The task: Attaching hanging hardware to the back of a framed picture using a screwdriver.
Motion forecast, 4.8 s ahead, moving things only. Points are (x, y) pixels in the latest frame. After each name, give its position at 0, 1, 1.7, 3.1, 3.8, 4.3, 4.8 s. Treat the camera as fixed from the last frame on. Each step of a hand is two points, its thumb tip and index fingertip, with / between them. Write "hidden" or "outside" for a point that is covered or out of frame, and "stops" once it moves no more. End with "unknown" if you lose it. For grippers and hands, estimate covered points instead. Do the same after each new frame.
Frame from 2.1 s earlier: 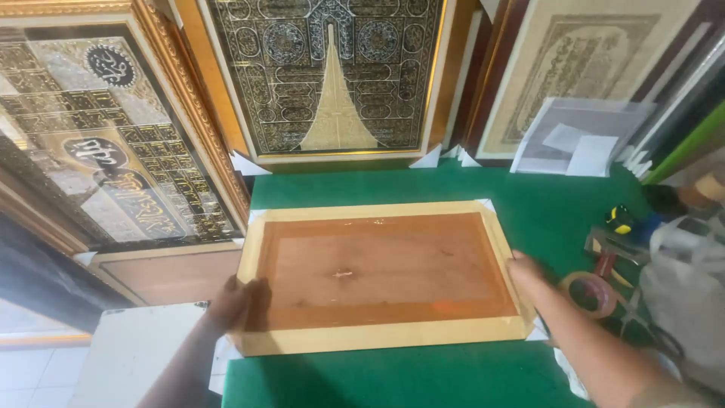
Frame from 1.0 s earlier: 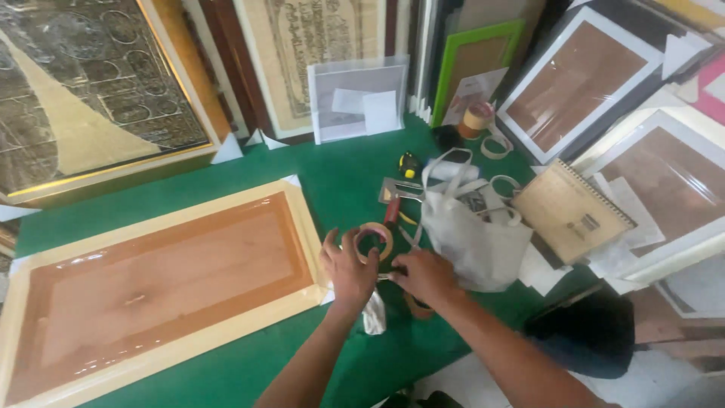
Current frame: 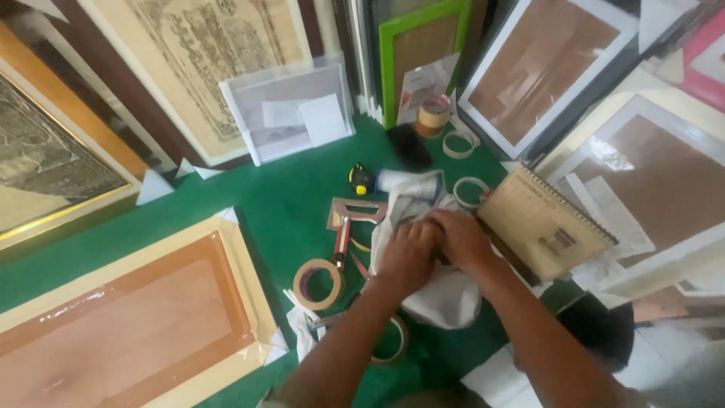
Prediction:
left hand: (439, 254)/(432, 236) (428, 279)/(413, 241) (426, 282)/(414, 268) (428, 281)/(415, 273) (428, 279)/(419, 257) (437, 273)/(423, 262) (432, 275)/(423, 253)
right hand: (430, 226)/(426, 221) (435, 239)/(444, 237) (411, 258)/(425, 252) (430, 245)/(430, 250) (447, 251)/(439, 253) (451, 249)/(442, 247) (448, 256)/(449, 257)

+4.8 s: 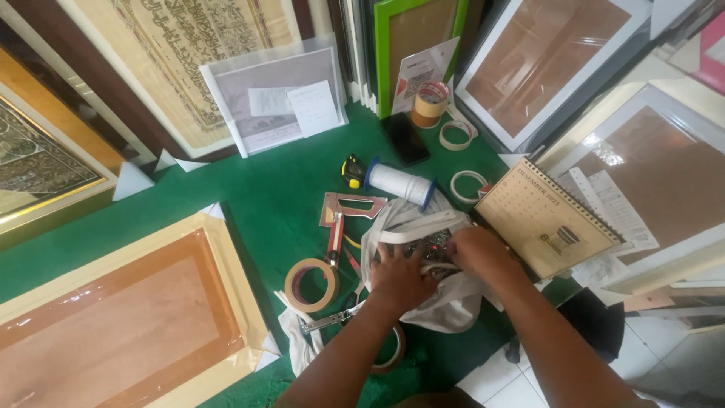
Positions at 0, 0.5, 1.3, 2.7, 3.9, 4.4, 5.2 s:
white bag of hardware: (425, 265) (422, 264) (422, 264) (422, 266) (426, 277) (414, 284) (424, 272)
left hand: (433, 276)/(422, 252) (431, 279)/(420, 267) (432, 280)/(419, 270) (433, 281)/(416, 256) (340, 292)/(365, 275) (314, 336)/(316, 348) (375, 314)/(377, 313)
right hand: (448, 254)/(448, 255) (442, 244)/(439, 244) (424, 239)/(431, 238) (421, 242)/(426, 243) (353, 314)/(340, 306) (387, 306)/(383, 285) (419, 288)/(420, 292)

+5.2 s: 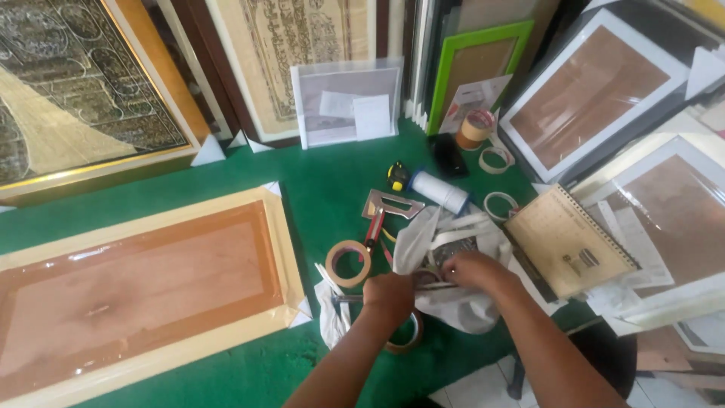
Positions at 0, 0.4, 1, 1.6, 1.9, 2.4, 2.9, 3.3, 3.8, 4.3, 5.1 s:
red-collared screwdriver: hidden hidden hidden hidden (421, 256) (365, 276) (353, 266) (293, 271) (303, 267) (269, 284) (273, 291)
small metal hanger: hidden hidden hidden hidden hidden hidden hidden hidden hidden (245, 319) (261, 312)
left hand: (404, 295)/(405, 296) (388, 285)/(403, 276) (403, 266)/(413, 255) (465, 213)/(456, 244) (433, 225)/(421, 256) (375, 240)/(367, 278) (358, 281)/(345, 295) (291, 279)/(313, 298) (232, 326)/(242, 324) (231, 302)/(251, 287) (251, 301)/(258, 294)
right hand: (448, 276)/(448, 282) (427, 263)/(442, 274) (419, 260)/(436, 270) (491, 201)/(478, 214) (465, 215)/(470, 232) (367, 287)/(364, 255) (356, 246)/(356, 245) (329, 253)/(337, 252) (296, 285)/(300, 290) (250, 310)/(260, 298) (268, 321)/(275, 307)

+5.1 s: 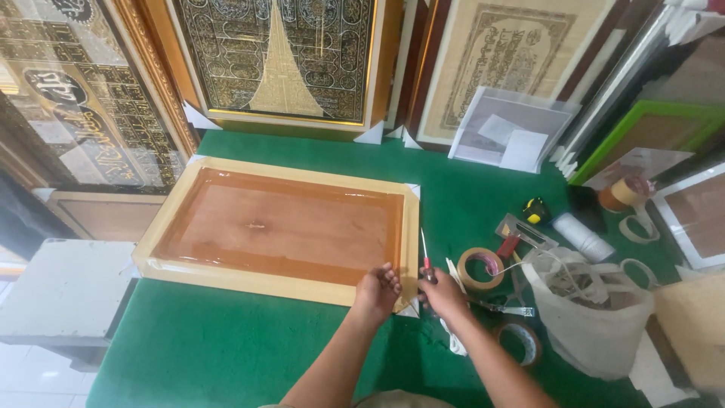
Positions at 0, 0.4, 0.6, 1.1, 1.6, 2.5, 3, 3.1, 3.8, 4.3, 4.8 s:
red-collared screwdriver: (427, 263) (409, 265) (404, 266) (436, 249) (422, 245) (417, 256) (425, 257) (420, 258) (428, 254) (442, 237) (430, 247)
small metal hanger: (387, 280) (399, 272) (404, 269) (420, 259) (405, 258) stops
left hand: (385, 267)/(392, 264) (370, 250)/(408, 246) (369, 251)/(411, 248) (372, 266)/(381, 259) (366, 265)/(378, 258) (392, 240)/(428, 251) (417, 262)/(422, 267) (409, 257)/(413, 259) (399, 228)/(406, 229) (415, 253)/(422, 261) (400, 246)/(398, 259)
right hand: (419, 285)/(419, 277) (396, 278)/(402, 269) (396, 277)/(402, 267) (421, 259)/(423, 264) (405, 254)/(411, 260) (410, 265)/(418, 269) (412, 269)/(420, 267) (419, 278)/(419, 261) (443, 262)/(437, 261) (425, 249)/(443, 232) (447, 234)/(433, 237)

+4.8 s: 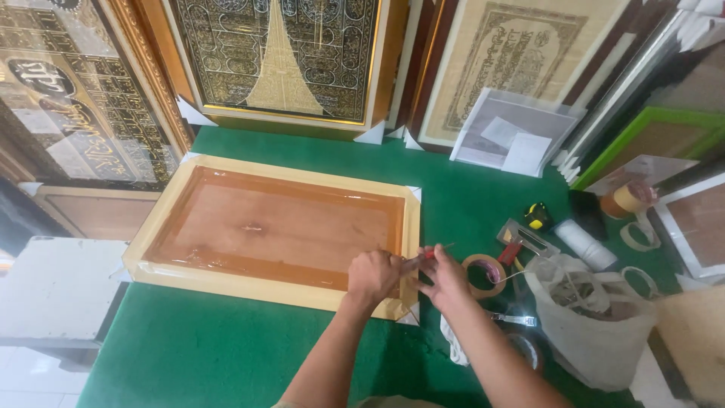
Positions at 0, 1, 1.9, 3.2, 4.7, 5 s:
red-collared screwdriver: (425, 256) (384, 252) (403, 222) (416, 264) (419, 248) (416, 246)
left hand: (394, 255)/(391, 267) (358, 252)/(362, 269) (381, 248)/(390, 258) (378, 227)/(389, 229) (412, 259)/(413, 257) (411, 260)/(412, 260)
right hand: (443, 243)/(428, 247) (434, 242)/(413, 240) (424, 232)/(432, 214) (425, 280)/(427, 274) (434, 250)/(423, 251) (428, 247)/(422, 248)

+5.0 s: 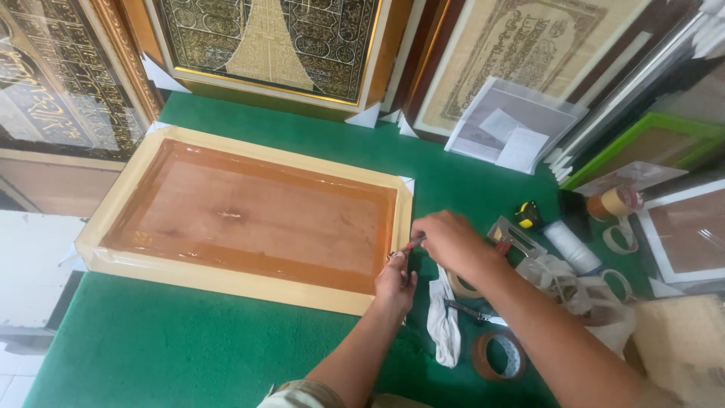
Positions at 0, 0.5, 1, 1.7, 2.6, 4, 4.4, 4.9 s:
left hand: (402, 254)/(402, 254) (399, 295)/(393, 255) stops
right hand: (424, 245)/(418, 246) (409, 245)/(419, 213) (409, 228)/(431, 227) (432, 239)/(409, 228) (413, 230)/(436, 255) (428, 246)/(412, 225) (415, 235)/(436, 251) (411, 230)/(415, 241)

